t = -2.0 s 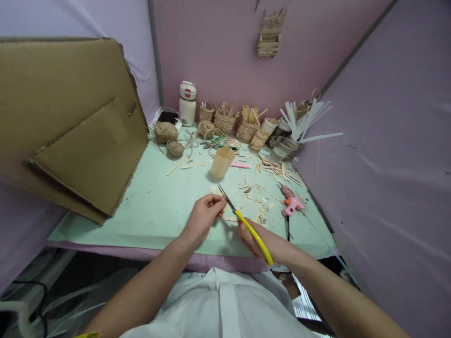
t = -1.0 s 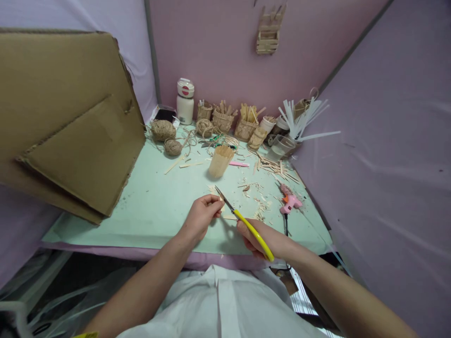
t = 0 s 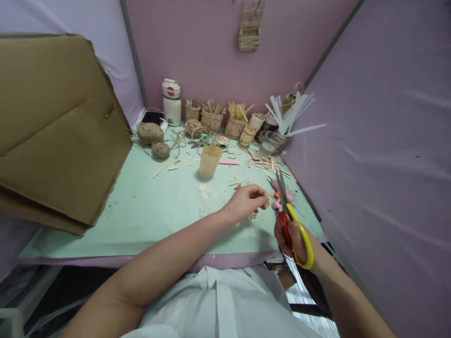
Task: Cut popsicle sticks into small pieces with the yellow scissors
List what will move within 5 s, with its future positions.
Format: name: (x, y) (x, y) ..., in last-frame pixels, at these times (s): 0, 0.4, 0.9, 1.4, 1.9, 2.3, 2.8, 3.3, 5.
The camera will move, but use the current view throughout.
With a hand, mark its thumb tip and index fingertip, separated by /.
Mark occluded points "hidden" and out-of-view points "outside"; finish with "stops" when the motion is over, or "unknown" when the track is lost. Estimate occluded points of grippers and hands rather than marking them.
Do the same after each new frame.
yellow-handled scissors: (290, 212) (279, 221) (273, 223) (273, 223) (275, 225) (275, 225) (278, 231) (279, 233) hidden
right hand: (289, 219)/(281, 236) (273, 224)/(273, 237) (267, 228)/(266, 241) (268, 227)/(266, 240) (267, 228)/(270, 242) (267, 233)/(271, 243) (270, 238)/(276, 250) (273, 240)/(275, 251) unknown

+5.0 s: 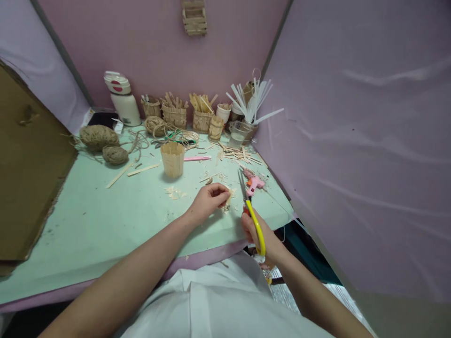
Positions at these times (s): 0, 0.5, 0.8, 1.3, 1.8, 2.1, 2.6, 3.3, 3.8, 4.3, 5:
yellow-handled scissors: hidden (240, 215) (240, 215) (241, 217) (245, 220) (246, 221) (247, 223) (249, 228) (256, 215) (256, 213) (272, 199)
short popsicle stick piece: (232, 192) (230, 190) (229, 191) (230, 192) (231, 193) (231, 194) (230, 197) (225, 199) (226, 189) (221, 182) (238, 215)
left hand: (233, 193)/(230, 196) (234, 190)/(229, 194) (234, 192)/(229, 195) (233, 192)/(229, 196) (234, 194)/(231, 199) (234, 197)/(231, 200) (232, 198)/(229, 203) (228, 203)/(222, 209) (228, 189)/(225, 191) (224, 184)/(222, 183) (240, 214)/(243, 216)

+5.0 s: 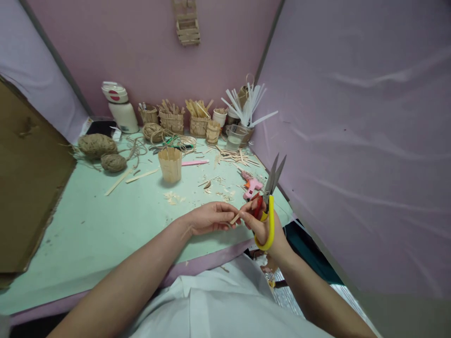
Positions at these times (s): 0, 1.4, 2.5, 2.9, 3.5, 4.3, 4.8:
yellow-handled scissors: (268, 201) (242, 218) (197, 225) (192, 224) stops
short popsicle stick piece: (236, 218) (227, 195) (178, 209) (175, 210) stops
left hand: (238, 217)/(241, 219) (232, 197)/(227, 200) (180, 208)/(179, 217) (177, 210)/(176, 217) (176, 211)/(174, 218) stops
right hand: (240, 211)/(253, 210) (233, 223)/(238, 235) (190, 228)/(205, 245) (185, 226)/(200, 244) (183, 228)/(201, 246) (183, 230)/(203, 252) (185, 227)/(205, 248)

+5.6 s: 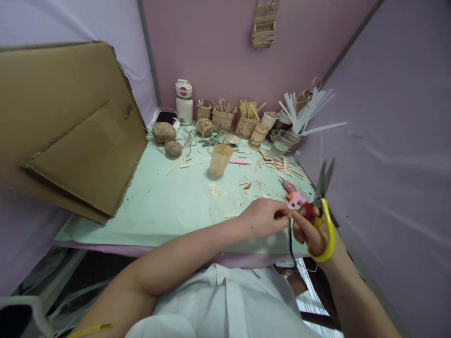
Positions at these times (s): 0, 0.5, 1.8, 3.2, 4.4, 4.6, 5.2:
yellow-handled scissors: (320, 207) (310, 208) (297, 215) (283, 223) (285, 228) (284, 227) (288, 230)
short popsicle stick piece: (290, 216) (282, 218) (267, 193) (274, 197) (277, 201) stops
left hand: (286, 219)/(283, 226) (281, 220)/(278, 224) (270, 194)/(265, 198) (277, 200)/(270, 204) (280, 203)/(275, 206) stops
right hand: (290, 212)/(296, 223) (281, 214)/(290, 217) (283, 216)/(287, 230) (274, 224)/(274, 236) (276, 229)/(277, 241) (276, 229)/(276, 241) (280, 233)/(282, 245)

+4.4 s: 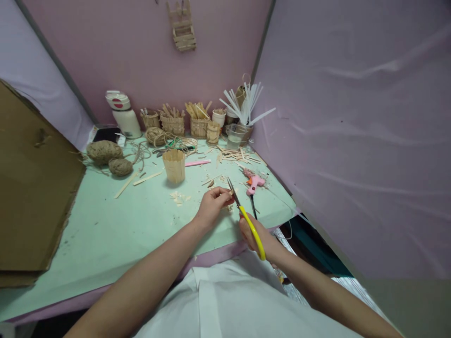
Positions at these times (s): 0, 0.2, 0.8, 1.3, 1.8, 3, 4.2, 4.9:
yellow-handled scissors: (244, 214) (243, 213) (247, 215) (248, 216) (249, 217) (271, 197) (242, 212) (242, 214)
short popsicle stick piece: (232, 192) (232, 194) (234, 193) (234, 193) (233, 194) (247, 210) (230, 189) (230, 191)
left hand: (234, 193)/(231, 197) (234, 193)/(232, 197) (236, 193)/(233, 196) (236, 193)/(233, 196) (234, 194)/(233, 195) (246, 208)/(248, 214) (231, 189)/(228, 194) (233, 190)/(229, 197)
right hand: (235, 218)/(241, 229) (235, 218)/(241, 229) (240, 220)/(246, 230) (239, 221)/(245, 231) (238, 224)/(246, 231) (248, 205)/(259, 206) (232, 218)/(241, 226) (234, 217)/(241, 227)

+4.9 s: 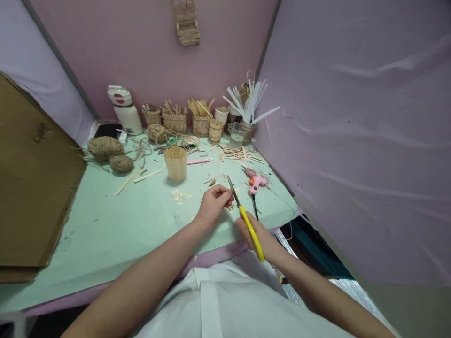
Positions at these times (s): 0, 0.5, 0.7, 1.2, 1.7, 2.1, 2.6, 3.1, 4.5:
yellow-handled scissors: (244, 214) (244, 214) (244, 215) (246, 216) (250, 217) (251, 217) (255, 211) (253, 213) hidden
right hand: (235, 217)/(242, 228) (235, 217)/(241, 229) (235, 219)/(240, 229) (235, 222)/(244, 231) (241, 221)/(251, 231) (244, 223)/(253, 230) (249, 216)/(253, 228) (248, 217)/(249, 230) unknown

